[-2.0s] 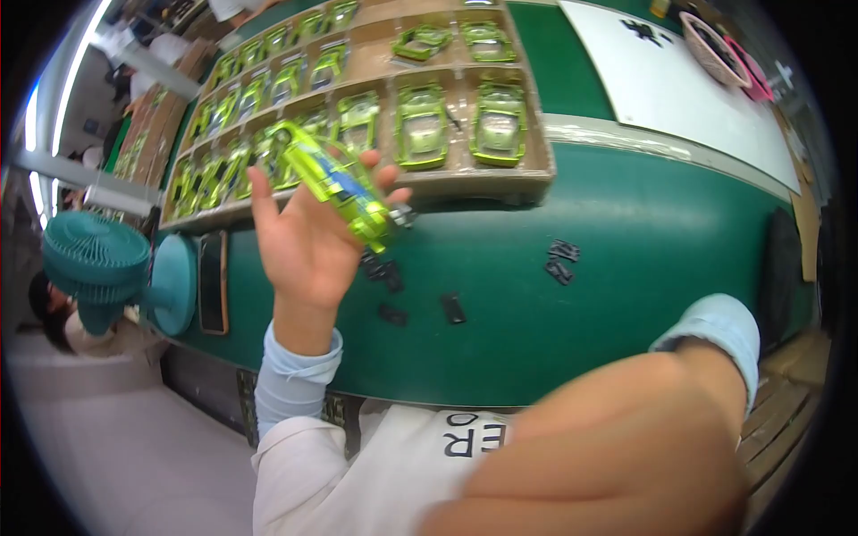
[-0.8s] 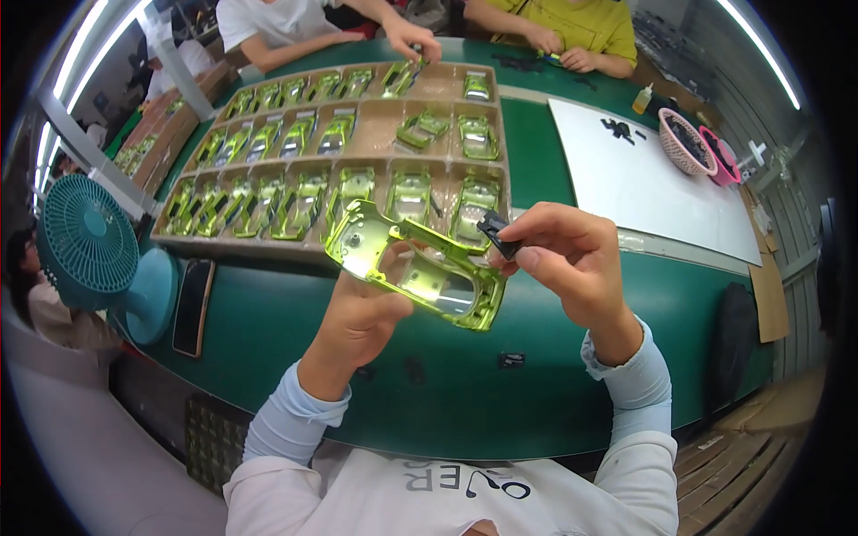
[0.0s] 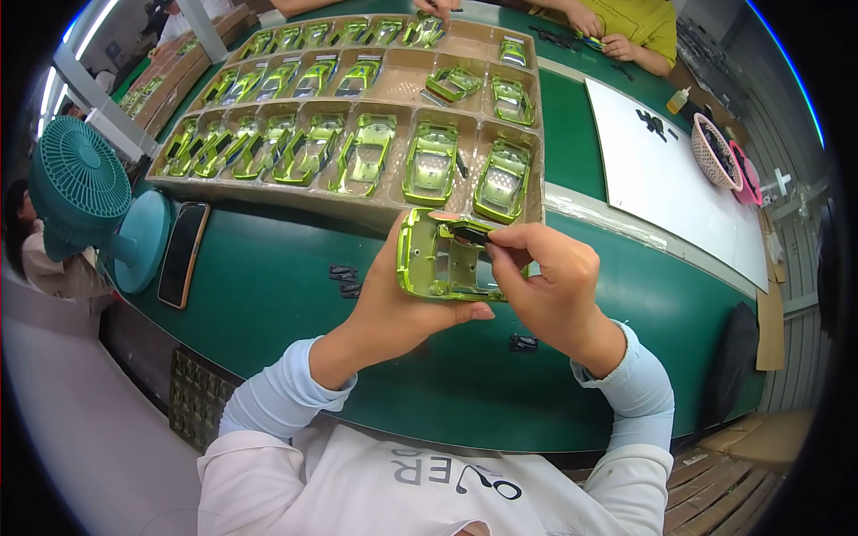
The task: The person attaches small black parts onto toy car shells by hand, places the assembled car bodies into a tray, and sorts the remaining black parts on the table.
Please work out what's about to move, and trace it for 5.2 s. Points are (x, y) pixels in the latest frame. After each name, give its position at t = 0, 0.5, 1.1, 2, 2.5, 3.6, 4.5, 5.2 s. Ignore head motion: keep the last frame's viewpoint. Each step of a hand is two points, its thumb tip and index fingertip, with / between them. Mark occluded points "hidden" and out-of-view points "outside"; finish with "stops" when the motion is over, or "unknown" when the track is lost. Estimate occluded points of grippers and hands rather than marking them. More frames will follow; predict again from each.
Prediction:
green toy car shell: (463, 257) (459, 273) (452, 272) (443, 256) (473, 267) (471, 349) (491, 303) (472, 340)
small black plastic part: (471, 233) (469, 248) (468, 247) (500, 232) (523, 221) hidden hidden hidden
left hand: (487, 315)/(457, 221) (496, 328)/(462, 248) (481, 325)/(465, 233) (399, 215)/(467, 225) (412, 218)/(504, 227) (447, 295)/(464, 276) (438, 298)/(511, 285) (439, 359)/(504, 320)
right hand: (493, 248)/(498, 239) (483, 263)/(495, 249) (467, 263)/(489, 259) (483, 241)/(481, 262) (510, 241)/(525, 215) (487, 280)/(492, 233) (547, 277)/(529, 223) (523, 334)/(517, 286)

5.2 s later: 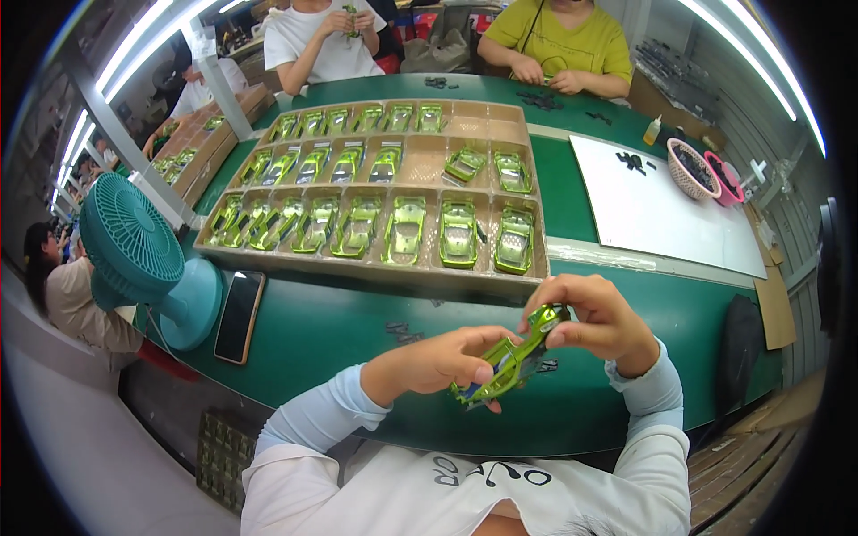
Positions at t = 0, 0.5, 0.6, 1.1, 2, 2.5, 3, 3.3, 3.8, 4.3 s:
green toy car shell: (509, 356) (386, 165) (394, 140) (426, 163) stops
green toy car shell: (385, 162) (385, 162) (385, 162) (385, 162) (388, 167) (376, 243) (344, 258) (343, 255) (373, 280) (440, 287)
small black plastic part: (437, 303) (437, 303) (437, 303) (437, 303) (437, 303) (437, 303) (437, 303) (436, 310) (455, 293) (484, 264)
left hand: (490, 369)/(530, 345) (363, 236)/(343, 199) (364, 245)/(358, 213) (501, 430)/(490, 422) (319, 307)/(311, 258) (292, 259)/(322, 208) (280, 262)/(319, 222) (289, 250)/(322, 214) (334, 279)/(378, 250) (448, 313)/(439, 263)
right hand: (544, 343)/(536, 312) (397, 133)/(401, 131) (403, 131)/(410, 121) (459, 167)/(458, 153) (391, 164)/(385, 164) (391, 234)/(366, 251) (452, 329)/(450, 310) (452, 337)/(448, 318) (462, 324)/(455, 317) (503, 286)/(499, 269)

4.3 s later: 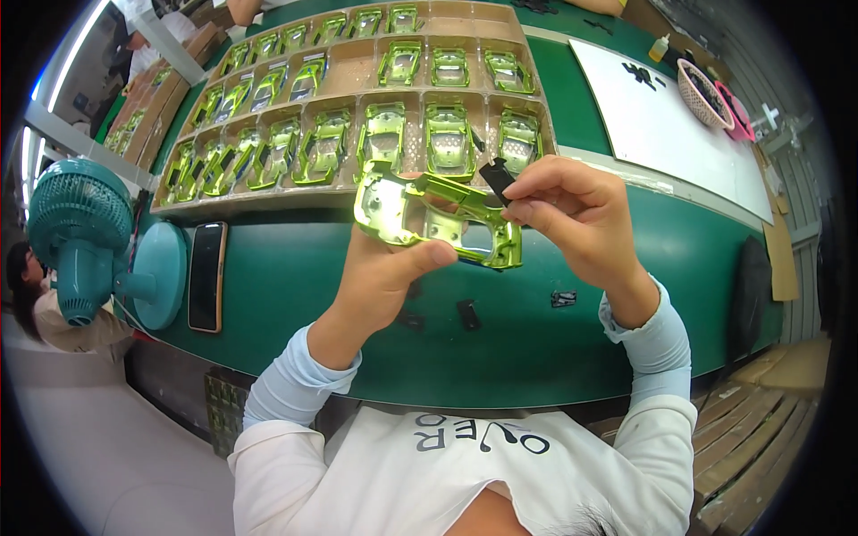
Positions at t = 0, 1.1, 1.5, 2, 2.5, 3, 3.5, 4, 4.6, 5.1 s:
green toy car shell: (437, 214) (468, 265) (480, 270) (464, 262) (449, 255) (502, 275) (485, 313) (498, 331) (487, 337) (503, 291)
small black plastic part: (499, 180) hidden hidden (461, 281) (454, 276) (460, 276) (467, 276) (473, 276) (468, 281) (498, 236)
left hand: (450, 247)/(431, 180) (486, 292)/(482, 247) (489, 301)/(487, 257) (487, 303)/(456, 235) (484, 316)/(446, 209) (471, 290)/(470, 251) (456, 281)/(461, 263) (462, 293)/(470, 271) (455, 294)/(462, 282) (477, 327)/(476, 230)
right hand: (521, 208)/(514, 185) (484, 251)/(476, 260) (484, 263)/(479, 267) (471, 286)/(465, 272) (477, 299)/(465, 284) (484, 268)/(466, 235) (474, 341)/(452, 239) (485, 289)/(482, 266) (483, 292)/(484, 278) (521, 221)/(511, 210)

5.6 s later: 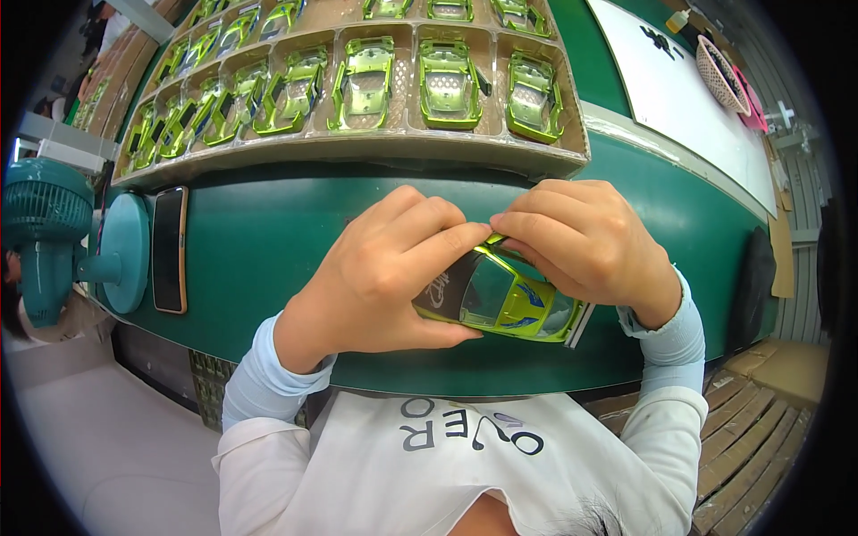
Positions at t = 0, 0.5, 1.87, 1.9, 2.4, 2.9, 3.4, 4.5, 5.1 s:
green toy car shell: (499, 292) (480, 254) (410, 177) (411, 177) (445, 208) (446, 214) (456, 226) (436, 212) (416, 188)
small black plastic part: hidden hidden (533, 250) (531, 253) (467, 182) (454, 184) (472, 200) hidden (481, 165)
left hand: (459, 319)/(483, 234) (439, 285)/(449, 199) (427, 223)/(429, 154) (430, 225)/(428, 153) (484, 267)/(453, 179) (497, 278)/(470, 192) (492, 297)/(474, 214) (371, 184)/(460, 170) (341, 157)/(451, 155)
right hand: (520, 246)/(518, 229) (523, 276)/(499, 194) (545, 255)/(551, 241) (544, 256)/(551, 242) (503, 192)/(505, 179) (478, 200)/(488, 192) (476, 211)/(493, 202) (462, 215)/(470, 230) (483, 190)/(498, 180)

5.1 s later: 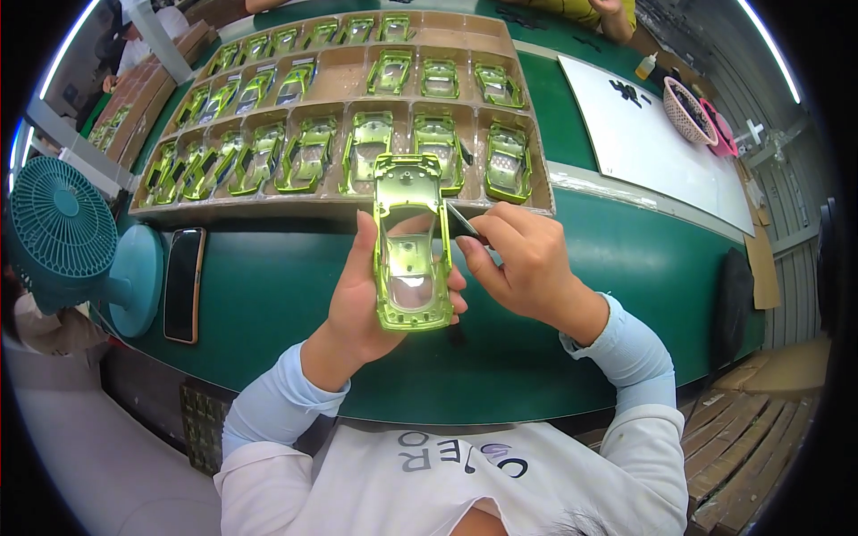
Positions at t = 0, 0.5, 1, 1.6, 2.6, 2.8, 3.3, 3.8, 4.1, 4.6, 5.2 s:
green toy car shell: (412, 243) (433, 252) (390, 305) (390, 255) (510, 263) (494, 282) (430, 282) (436, 280) stops
small black plastic part: (464, 224) (482, 229) (448, 273) (464, 227) hidden hidden hidden hidden hidden hidden hidden
left hand: (352, 215)/(440, 216) (373, 228)/(438, 216) (437, 273)/(438, 258) (345, 215)/(439, 219) (463, 330)/(452, 223) (429, 264)/(454, 235) (393, 231)/(434, 224) (391, 233)/(430, 224) (391, 231)/(430, 222) (387, 227)/(427, 230) (381, 225)/(428, 223)
right hand: (466, 244)/(478, 235) (469, 248)/(485, 256) (446, 294)/(463, 290) (464, 253)/(487, 263) (483, 254)/(467, 309) (467, 283)/(450, 338) (481, 258)/(448, 268) (477, 266)/(443, 273) (479, 268)/(448, 276) (477, 279)/(447, 289) (474, 280)/(448, 293)

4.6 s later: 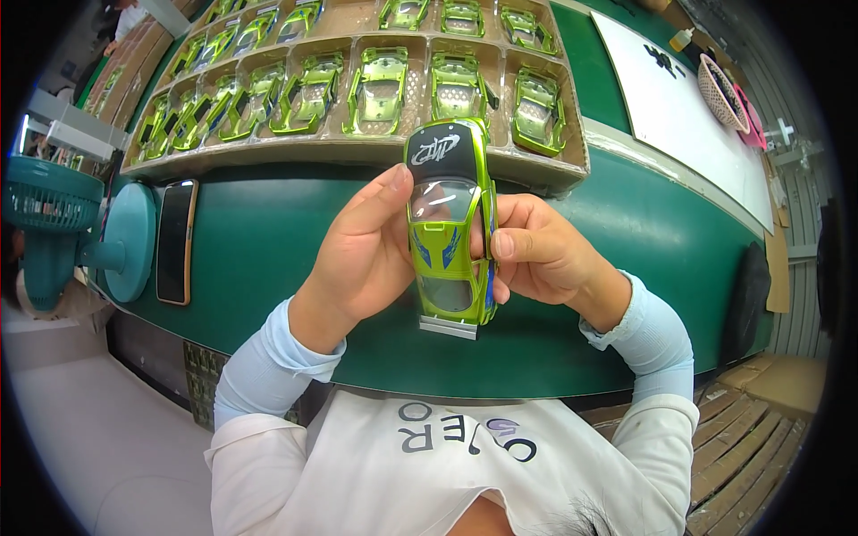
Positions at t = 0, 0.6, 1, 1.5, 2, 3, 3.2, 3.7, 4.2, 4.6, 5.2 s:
green toy car shell: (450, 228) (452, 230) (444, 215) (452, 219) (446, 211) (381, 12) (360, 12) (347, 11) stops
green toy car shell: (303, 19) (303, 19) (303, 19) (303, 19) (303, 19) (303, 19) (303, 19) (305, 34) outside (331, 199) (330, 159)
small black plastic part: hidden hidden hidden hidden hidden (402, 253) (402, 253) (402, 253) (402, 253) (418, 244) (443, 232)
left hand: (397, 169)/(444, 175) (389, 167)/(445, 167) (391, 161)/(430, 158) (405, 171)/(434, 163) (398, 163)/(428, 158) (291, 153)/(318, 131) (282, 171)/(301, 163) (269, 233)/(290, 216) (229, 161)/(247, 127) (205, 135)/(312, 93) (257, 144)/(311, 110)
right hand: (503, 237)/(465, 246) (500, 237)/(466, 251) (507, 191)/(469, 219) (494, 185)/(463, 208) (492, 194)/(463, 211) (378, 15)/(381, 20) (339, 1)/(348, 4) (306, 32)/(305, 33) outside/(301, 17) (410, 152)/(334, 219) (447, 239)/(447, 230)

